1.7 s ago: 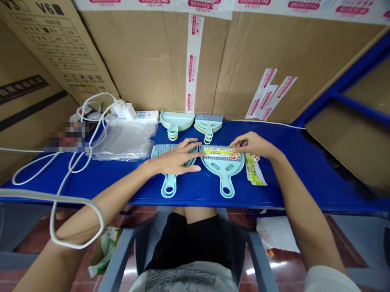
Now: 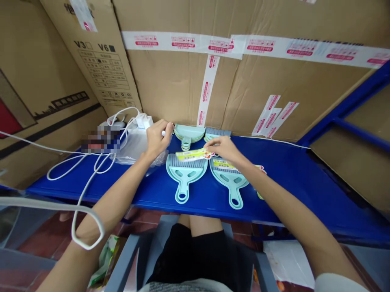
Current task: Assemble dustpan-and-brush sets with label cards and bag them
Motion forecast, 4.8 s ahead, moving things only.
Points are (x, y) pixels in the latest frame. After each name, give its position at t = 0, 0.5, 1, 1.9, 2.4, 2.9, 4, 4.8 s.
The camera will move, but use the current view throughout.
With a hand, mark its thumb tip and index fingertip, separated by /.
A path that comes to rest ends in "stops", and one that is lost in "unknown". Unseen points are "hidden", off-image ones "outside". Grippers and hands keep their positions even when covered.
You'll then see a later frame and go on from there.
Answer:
yellow-green label card: (194, 154) (186, 159) (183, 158) (187, 161) stops
left hand: (171, 123)/(174, 132) (179, 129)/(177, 138) (179, 130)/(176, 140) (181, 132)/(177, 140) (172, 132)/(172, 135) (165, 137)/(144, 132) (154, 135)/(135, 131) (143, 135)/(142, 124)
right hand: (206, 148)/(205, 147) (195, 158)/(193, 156) (187, 163)/(184, 155) (249, 133)/(245, 134) (240, 139)/(237, 140) (238, 171)/(228, 145) (237, 180)/(229, 155) (245, 188)/(244, 181)

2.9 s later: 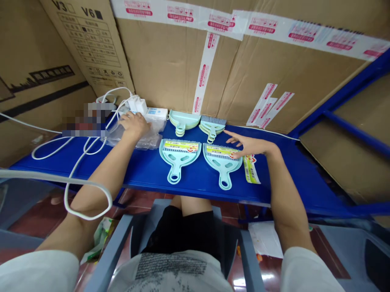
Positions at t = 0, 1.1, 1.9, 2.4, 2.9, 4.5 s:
mint dustpan-and-brush set: (222, 161) (222, 161) (222, 161) (222, 161) (221, 161) (228, 149)
yellow-green label card: (222, 151) (222, 151) (222, 151) (222, 151) (223, 153) (235, 137)
clear plastic bag: hidden (139, 134) (142, 132) (145, 130) (145, 124) (172, 227)
left hand: (159, 122)/(137, 117) (148, 120)/(128, 114) (137, 119)/(136, 107) (132, 113)/(137, 101) (130, 100)/(137, 95) (229, 165)/(215, 179)
right hand: (231, 157)/(222, 132) (228, 164)/(222, 141) (235, 170)/(235, 165) (234, 179)/(225, 142) (234, 177)/(226, 146) (220, 186)/(217, 188)

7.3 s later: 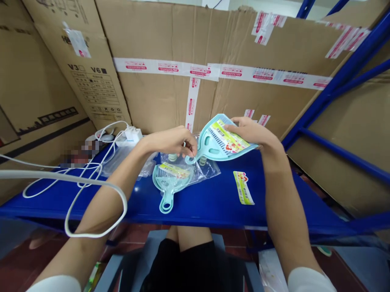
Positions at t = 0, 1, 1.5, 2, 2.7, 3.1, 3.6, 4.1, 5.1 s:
mint dustpan-and-brush set: (219, 141) (196, 128) (193, 132) (188, 139) stops
yellow-green label card: (229, 136) (205, 128) (203, 132) (198, 136) (194, 135) (196, 135) stops
clear plastic bag: (190, 170) (176, 126) (184, 132) (178, 140) stops
left hand: (193, 157)/(192, 160) (162, 102)/(159, 97) (168, 130)/(168, 129) (166, 138)/(164, 137) (162, 135)/(161, 135) (162, 135)/(161, 134) (163, 135)/(162, 134) stops
right hand: (221, 129)/(225, 130) (207, 119)/(208, 123) (206, 122)/(206, 124) (198, 133)/(202, 129) (193, 137)/(192, 129) (194, 139)/(193, 126) (195, 138)/(195, 124) (195, 138)/(196, 127) (199, 138)/(199, 132)

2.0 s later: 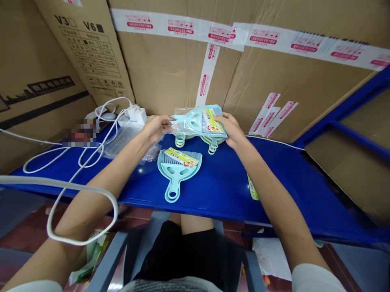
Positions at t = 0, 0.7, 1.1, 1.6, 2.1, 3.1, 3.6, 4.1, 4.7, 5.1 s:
right hand: (213, 116)/(216, 112) (207, 121)/(206, 111) (208, 123)/(207, 108) (209, 122)/(210, 105) (208, 122)/(210, 109) (212, 123)/(214, 115) (207, 124)/(210, 109) (206, 126)/(206, 109) (204, 125)/(208, 113) (209, 118)/(211, 103)

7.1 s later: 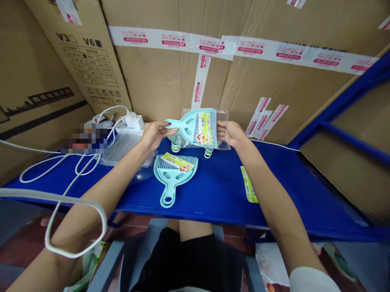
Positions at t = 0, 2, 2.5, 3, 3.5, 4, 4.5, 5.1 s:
mint dustpan-and-brush set: (196, 128) (235, 147) (247, 149) stops
mint dustpan-and-brush set: (174, 173) (174, 173) (174, 173) (174, 173) (176, 173) (177, 176) (177, 177) (203, 143)
yellow-green label card: (205, 129) (237, 142) stops
yellow-green label card: (177, 162) (177, 162) (177, 162) (177, 162) (181, 166) (185, 168) (183, 170) (216, 143)
clear plastic bag: (206, 129) (239, 146) (251, 149) stops
left hand: (168, 124)/(168, 123) (174, 125)/(176, 122) (169, 122)/(170, 120) (169, 122)/(168, 121) (171, 123)/(170, 122) (171, 126)/(172, 123) (172, 125)/(172, 123) (188, 141)/(192, 135)
right hand: (216, 122)/(216, 124) (240, 161)/(239, 152) (232, 155)/(231, 151) (179, 175)/(184, 152) (183, 188)/(184, 153) (187, 194)/(192, 163) (184, 173)/(183, 161) (216, 150)/(213, 137)

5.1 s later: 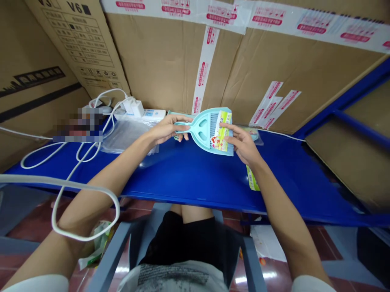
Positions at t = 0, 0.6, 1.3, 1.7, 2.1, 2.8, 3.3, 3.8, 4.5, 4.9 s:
mint dustpan-and-brush set: (208, 131) (208, 135) (213, 129) (218, 127) (218, 124) (220, 145) (213, 151) (184, 169) (216, 130) (211, 135)
yellow-green label card: (222, 131) (221, 135) (225, 132) (229, 129) (231, 128) (230, 140) (218, 143) (200, 165) (228, 135) (223, 139)
clear plastic bag: (129, 136) (129, 136) (140, 138) (140, 137) (155, 158) (179, 178) (184, 181) (168, 177) (195, 125) (192, 130)
left hand: (192, 129)/(196, 123) (189, 131)/(195, 127) (154, 113)/(145, 113) (148, 124)/(136, 120) (168, 141)/(172, 139) (198, 159)/(198, 162) (201, 161)/(202, 166) (199, 157)/(200, 158) (185, 116)/(183, 117) (185, 121)/(184, 124)
right hand: (221, 138)/(219, 125) (219, 151)/(219, 118) (221, 149)/(224, 113) (224, 145)/(228, 112) (227, 146)/(230, 110) (241, 155)/(217, 118) (231, 151)/(201, 124) (203, 175)/(190, 143) (221, 150)/(233, 114) (218, 156)/(224, 120)

